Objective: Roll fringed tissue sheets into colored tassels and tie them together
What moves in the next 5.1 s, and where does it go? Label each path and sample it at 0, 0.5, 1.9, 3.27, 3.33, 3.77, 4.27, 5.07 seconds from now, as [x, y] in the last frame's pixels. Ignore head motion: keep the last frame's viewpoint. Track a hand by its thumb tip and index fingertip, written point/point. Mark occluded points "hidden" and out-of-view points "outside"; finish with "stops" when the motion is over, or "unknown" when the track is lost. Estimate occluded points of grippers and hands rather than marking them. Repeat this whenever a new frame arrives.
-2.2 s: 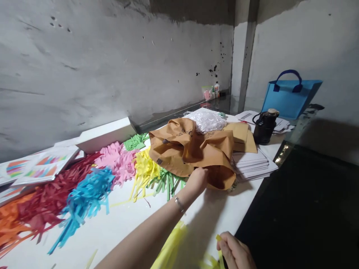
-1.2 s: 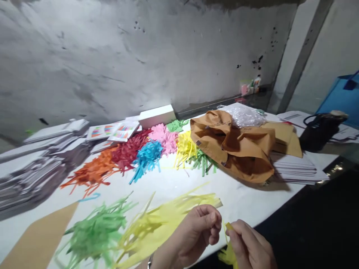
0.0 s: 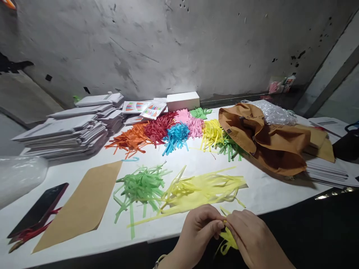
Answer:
yellow tissue tassel: [228, 238] [220, 243] [199, 249] [200, 258] [201, 257] [198, 246] [184, 260] [116, 196]
yellow fringed tissue sheet: [202, 191] [202, 191] [202, 191] [202, 191] [202, 191] [202, 191] [202, 191] [195, 197]
left hand: [225, 221]/[226, 226] [218, 228]/[216, 231] [198, 235]/[197, 238] [196, 239]/[201, 243] [195, 240]/[201, 242] [194, 239]/[199, 244] [173, 233]/[178, 235] [169, 183]/[169, 175]
right hand: [231, 223]/[230, 237] [224, 234]/[220, 246] [203, 242]/[199, 244] [206, 239]/[204, 249] [206, 240]/[205, 250] [203, 243]/[193, 236] unknown

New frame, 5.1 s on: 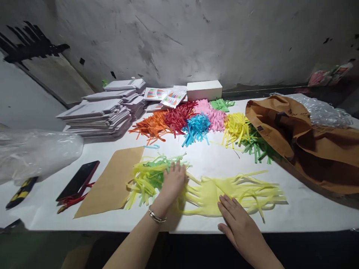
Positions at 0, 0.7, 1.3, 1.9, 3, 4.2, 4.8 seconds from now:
yellow fringed tissue sheet: [219, 197] [216, 209] [216, 208] [213, 204] [209, 206] [212, 208] [208, 209]
left hand: [190, 176]/[190, 167] [197, 189]/[195, 177] [202, 210]/[206, 214] [199, 201]/[200, 207] [197, 205]/[198, 211] [199, 206]/[201, 211] [205, 209]/[208, 214]
right hand: [224, 220]/[217, 204] [230, 230]/[221, 219] [227, 204]/[223, 203] [224, 195]/[221, 193] [220, 197]/[224, 205] [223, 200]/[223, 206] [211, 207]/[212, 214]

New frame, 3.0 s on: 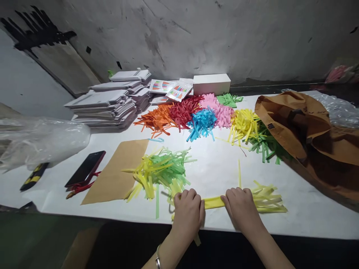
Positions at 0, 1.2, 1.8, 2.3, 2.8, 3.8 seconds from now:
yellow fringed tissue sheet: [213, 203] [216, 204] [212, 205] [215, 204] [216, 202] [239, 240]
left hand: [200, 200]/[200, 207] [203, 202]/[204, 206] [208, 205]/[211, 210] [207, 202]/[208, 206] [207, 200]/[209, 203] [249, 241]/[240, 238]
right hand: [224, 194]/[227, 202] [227, 198]/[226, 204] [214, 204]/[215, 210] [223, 202]/[221, 206] [224, 197]/[224, 201] [251, 237]/[246, 239]

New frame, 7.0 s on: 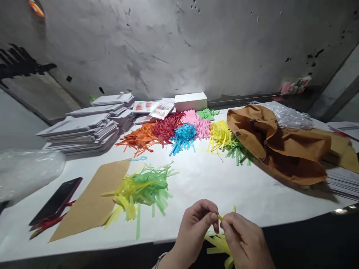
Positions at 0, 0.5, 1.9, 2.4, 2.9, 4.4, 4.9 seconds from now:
yellow fringed tissue sheet: [222, 238] [209, 248] [197, 260] [153, 216] [128, 206] stops
left hand: [219, 213]/[217, 215] [200, 232]/[205, 237] [192, 240]/[199, 238] [120, 205]/[130, 200] [176, 158]/[179, 155] [199, 131]/[200, 132] [197, 131]/[199, 133]
right hand: [226, 223]/[222, 237] [212, 236]/[218, 254] unknown

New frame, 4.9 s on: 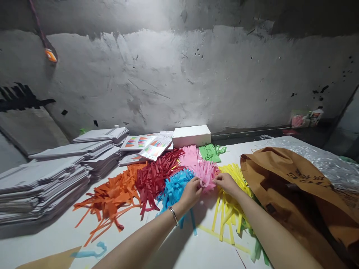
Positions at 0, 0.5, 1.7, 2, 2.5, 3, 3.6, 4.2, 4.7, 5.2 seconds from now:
pink fringed tissue sheet: [206, 176] [209, 176] [175, 188] [145, 180] outside outside hidden hidden outside outside
stack of pink fringed tissue sheets: [207, 172] [209, 171] [226, 158] [216, 153] [211, 189] stops
left hand: [201, 186]/[204, 190] [209, 187]/[211, 188] [160, 184]/[158, 185] [125, 170]/[123, 169] [142, 263]/[142, 261] outside unknown
right hand: [210, 180]/[212, 180] [210, 184]/[211, 185] [228, 146]/[230, 144] [214, 171]/[215, 169] [213, 227]/[202, 207] outside unknown

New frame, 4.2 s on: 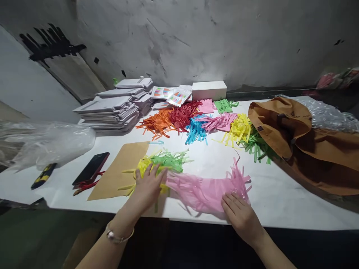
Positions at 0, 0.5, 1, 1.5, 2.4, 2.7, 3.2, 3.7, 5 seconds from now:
left hand: [158, 183]/[170, 170] [206, 205]/[210, 208] [202, 189]/[200, 196] [203, 183]/[201, 184] [204, 192]/[207, 194] [200, 182]/[199, 187] [203, 184]/[203, 182] [202, 190]/[203, 193] [203, 190]/[203, 193]
right hand: [233, 206]/[221, 201] [224, 209]/[220, 200] [224, 186]/[223, 192] [224, 186]/[217, 186] [219, 191]/[219, 196] [220, 183]/[222, 188] [215, 187]/[214, 193] [224, 189]/[218, 193] [225, 188]/[220, 192]

